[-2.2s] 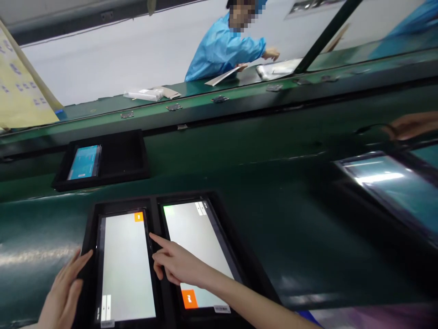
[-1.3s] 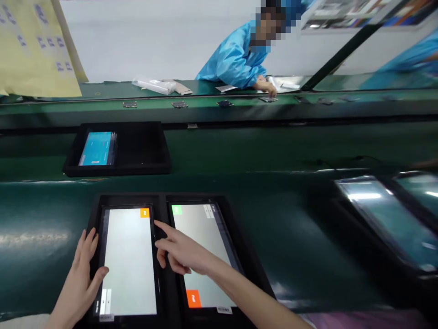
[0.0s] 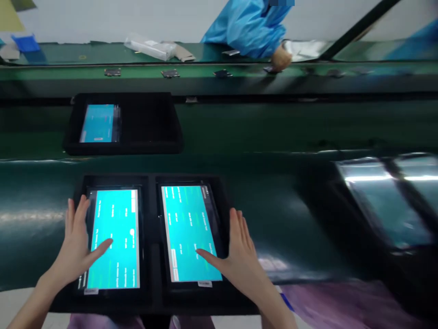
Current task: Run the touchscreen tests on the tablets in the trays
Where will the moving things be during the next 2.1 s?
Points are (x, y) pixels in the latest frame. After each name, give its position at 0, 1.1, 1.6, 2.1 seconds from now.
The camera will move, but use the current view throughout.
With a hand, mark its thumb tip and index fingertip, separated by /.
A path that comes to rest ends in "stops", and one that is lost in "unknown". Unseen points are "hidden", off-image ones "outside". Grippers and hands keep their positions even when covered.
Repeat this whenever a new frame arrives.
left hand: (106, 235)/(86, 201) (112, 188)/(111, 184) (119, 233)/(121, 187) (116, 244)/(119, 187)
right hand: (197, 241)/(231, 210) (191, 210)/(212, 183) (213, 195)/(226, 180) (209, 196)/(203, 189)

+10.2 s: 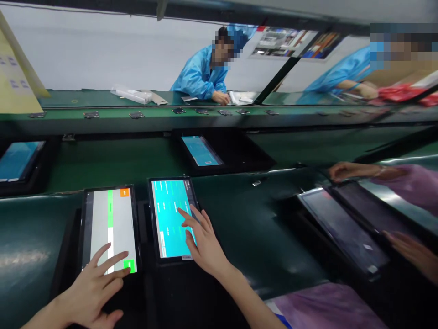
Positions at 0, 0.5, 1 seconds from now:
left hand: (114, 306)/(124, 290) (83, 232)/(75, 215) (77, 236)/(73, 222)
right hand: (187, 232)/(181, 231) (202, 182)/(200, 177) unknown

